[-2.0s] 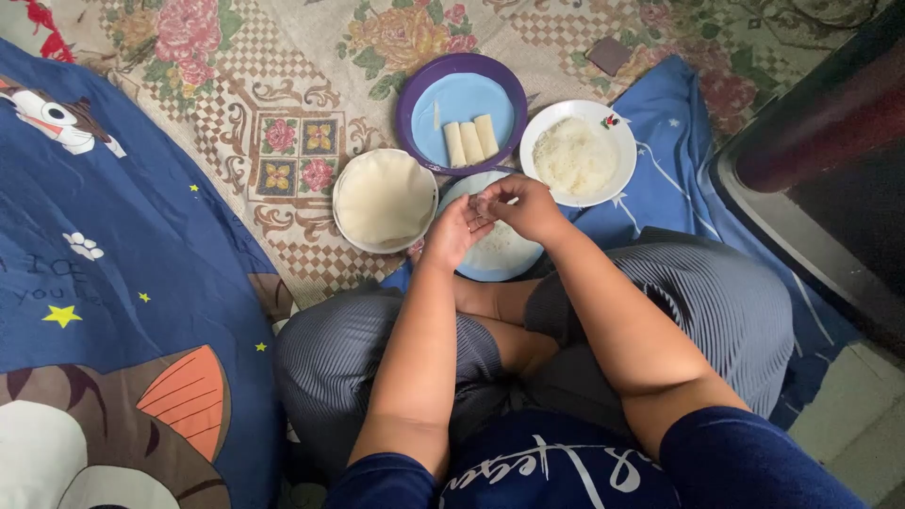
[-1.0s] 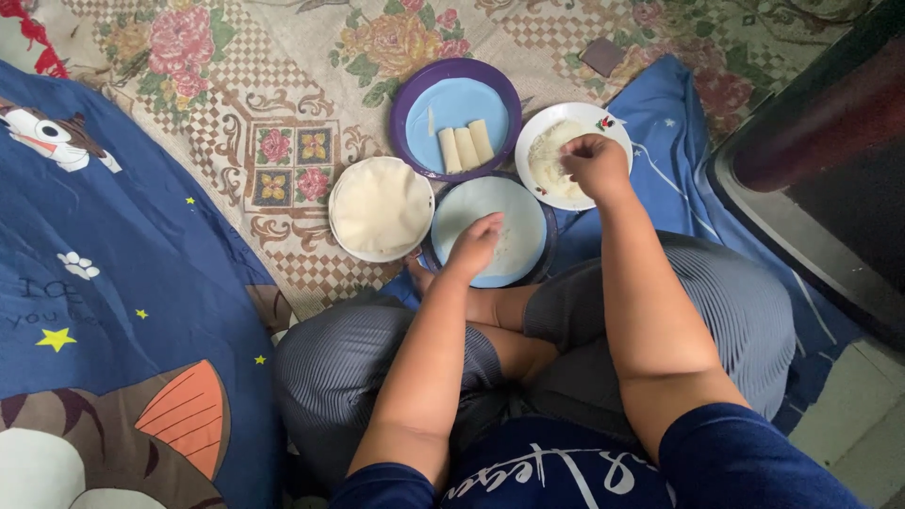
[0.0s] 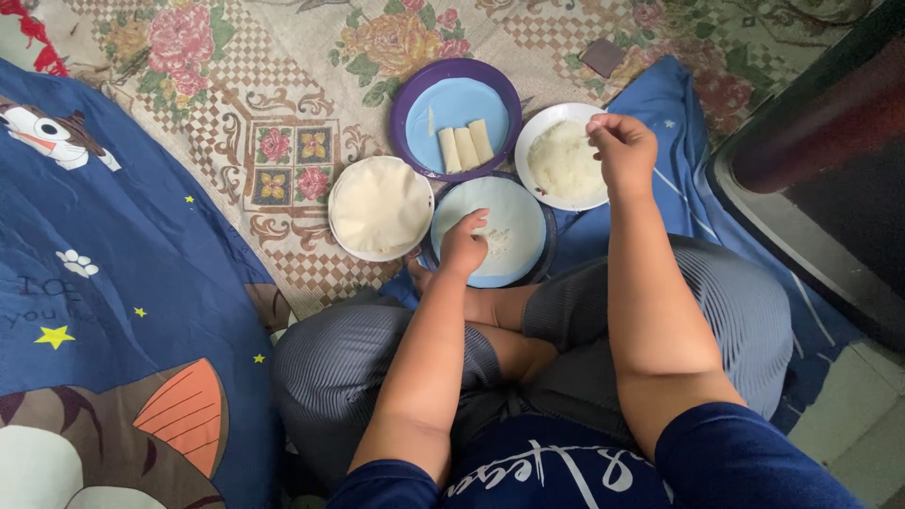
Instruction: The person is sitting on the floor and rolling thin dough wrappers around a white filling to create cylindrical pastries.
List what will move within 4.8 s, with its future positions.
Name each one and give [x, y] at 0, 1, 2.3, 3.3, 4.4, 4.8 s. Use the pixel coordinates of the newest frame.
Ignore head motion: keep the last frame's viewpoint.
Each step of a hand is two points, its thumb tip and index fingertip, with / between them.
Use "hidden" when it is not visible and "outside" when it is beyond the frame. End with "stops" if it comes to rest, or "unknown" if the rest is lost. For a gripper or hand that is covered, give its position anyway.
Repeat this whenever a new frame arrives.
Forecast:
left hand: [477, 238]/[486, 210] [474, 246]/[477, 241] [467, 243]/[472, 230] [439, 244]/[434, 246] [471, 244]/[462, 233] [468, 243]/[459, 233]
right hand: [590, 127]/[592, 121] [503, 241]/[499, 237] [508, 233]/[500, 228] [535, 224]/[541, 219] [525, 218]/[533, 213] [509, 219]/[512, 216]

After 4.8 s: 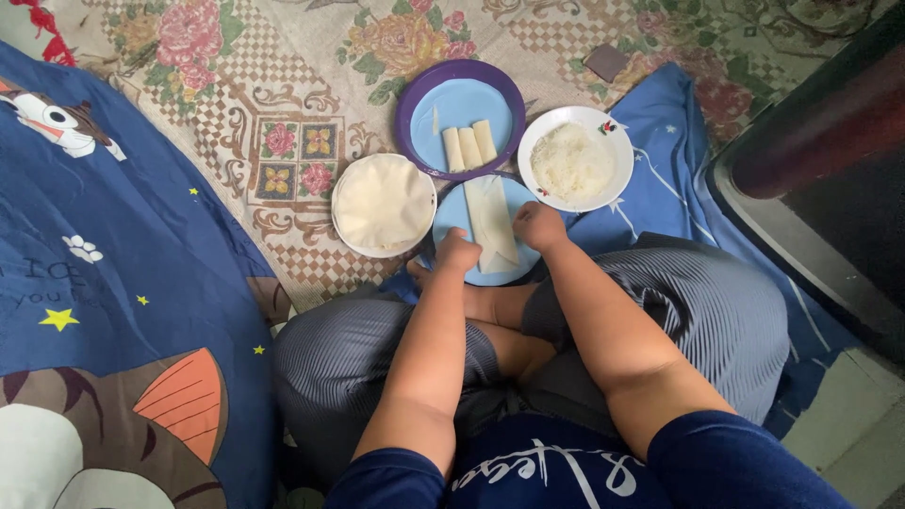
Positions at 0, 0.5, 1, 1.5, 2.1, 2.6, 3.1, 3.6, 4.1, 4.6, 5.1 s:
left hand: [472, 246]/[464, 236] [475, 239]/[464, 236] [472, 244]/[480, 224] [475, 254]/[482, 252] [482, 257]/[478, 267] [478, 244]/[476, 251] [482, 267]/[482, 234] [482, 238]/[471, 234] [481, 229]/[470, 237] [475, 229]/[472, 232] [476, 241]/[478, 229]
right hand: [514, 223]/[516, 220] [512, 236]/[503, 220] [514, 238]/[493, 226] [514, 237]/[492, 220] [496, 256]/[489, 236] [495, 255]/[484, 238] [498, 249]/[485, 237] [498, 253]/[484, 230] [501, 233]/[503, 216] [501, 232]/[500, 228] [496, 242]/[499, 231]

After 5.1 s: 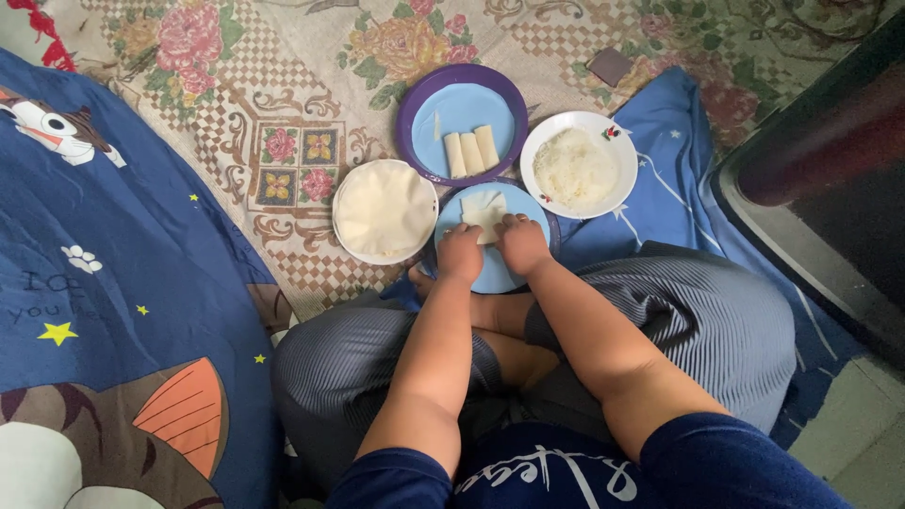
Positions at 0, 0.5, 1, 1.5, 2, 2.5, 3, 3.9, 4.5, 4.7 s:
thin dough wrapper with white filling: [485, 219] [486, 229] [490, 231] [488, 238] [488, 246] [480, 247] [483, 237] [483, 224] stops
left hand: [478, 243]/[480, 232] [479, 242]/[476, 235] [479, 235]/[478, 231] [478, 249]/[476, 238] [476, 247]/[473, 241] [462, 229]/[453, 237] [481, 230]/[476, 238] [463, 196]/[469, 208] [477, 201]/[469, 198] [483, 209]/[471, 195]
right hand: [499, 244]/[501, 233] [498, 235]/[502, 232] [504, 233]/[505, 231] [501, 249]/[500, 233] [499, 244]/[502, 240] [491, 252]/[492, 240] [477, 243]/[492, 233] [481, 224]/[481, 215] [487, 217]/[481, 205] [488, 219]/[482, 206]

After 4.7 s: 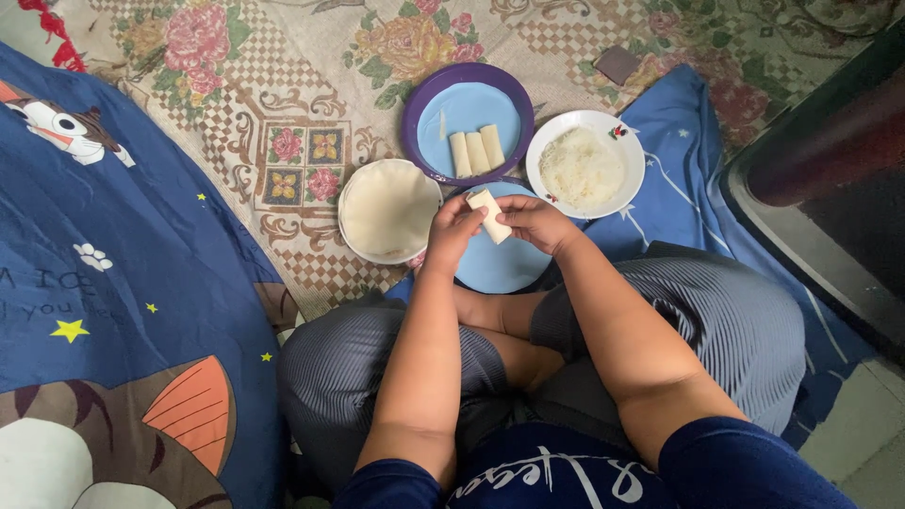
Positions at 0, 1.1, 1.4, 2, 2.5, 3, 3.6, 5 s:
thin dough wrapper with white filling: [489, 216] [494, 210] [495, 210] [490, 210] [484, 212] [489, 214] [471, 215] [481, 195]
left hand: [488, 208]/[476, 194] [494, 212]/[480, 189] [496, 207]/[482, 189] [478, 195]/[471, 182] [481, 199]/[483, 197] [491, 203]/[478, 203] [469, 198]/[472, 202] [468, 191]/[464, 193]
right hand: [493, 218]/[487, 204] [503, 212]/[492, 194] [503, 214]/[492, 194] [500, 215]/[492, 194] [485, 220]/[488, 201] [488, 227]/[503, 191] [478, 235]/[480, 214] [485, 200]/[484, 192]

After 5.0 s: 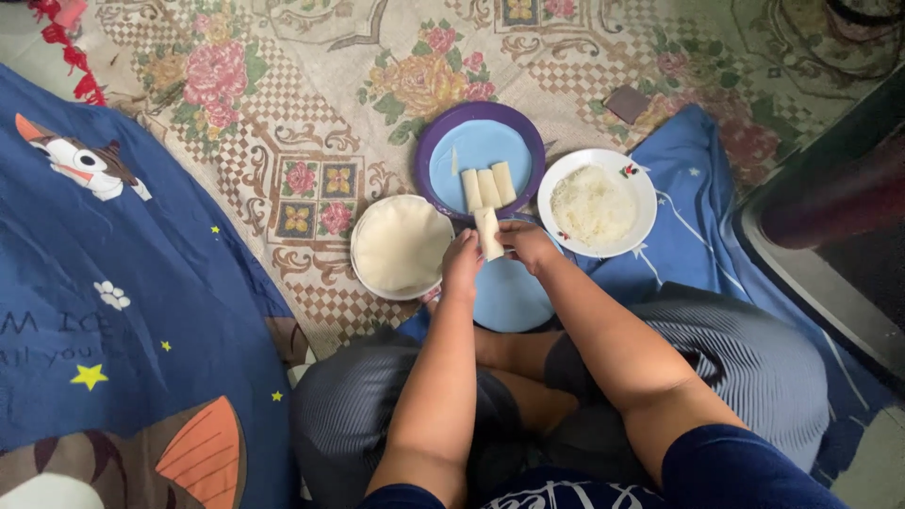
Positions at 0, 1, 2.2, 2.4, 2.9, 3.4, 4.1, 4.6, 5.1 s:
thin dough wrapper with white filling: [489, 233] [519, 167] stops
thin round dough wrapper: hidden hidden [407, 235] [407, 235] [407, 235] [405, 242] [487, 252] [521, 284] [520, 283]
left hand: [476, 226]/[472, 227] [481, 228]/[475, 227] [462, 249]/[452, 241] [471, 257]/[458, 248] [469, 255]/[456, 245] [444, 258]/[443, 254] [477, 231]/[479, 229] [480, 246]/[483, 247] [477, 252]/[475, 245]
right hand: [493, 235]/[492, 226] [533, 165]/[527, 157] [514, 243]/[514, 229] [530, 222]/[530, 199] [514, 204]/[518, 184] [506, 225]/[514, 221] [528, 259]/[535, 213] [552, 248]/[553, 244] [547, 242]/[545, 238]

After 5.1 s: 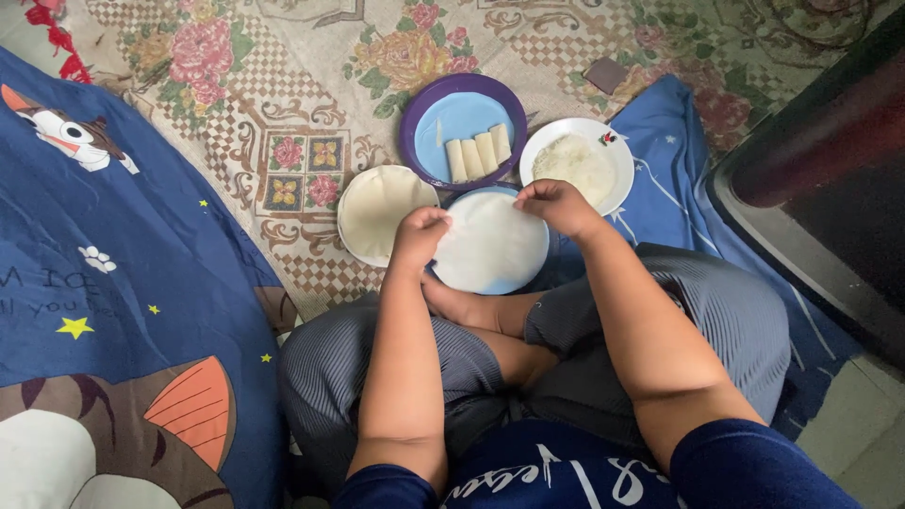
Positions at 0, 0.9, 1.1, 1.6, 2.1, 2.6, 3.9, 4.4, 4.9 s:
thin round dough wrapper: [488, 242] [484, 202] [477, 228] [480, 232] [489, 237] [492, 239] stops
left hand: [450, 220]/[449, 213] [461, 215]/[463, 206] [499, 261]/[502, 250] [466, 245]/[464, 235] [497, 266]/[501, 248] [478, 264]/[472, 237] [490, 262]/[486, 238] [496, 240]/[483, 222] [485, 226]/[477, 217]
right hand: [516, 205]/[514, 201] [516, 191]/[513, 186] [539, 232]/[536, 225] [531, 305]/[541, 292] [518, 233]/[508, 224] [506, 256]/[502, 226] [541, 208]/[541, 201] [570, 216]/[572, 216] [594, 155]/[591, 146]

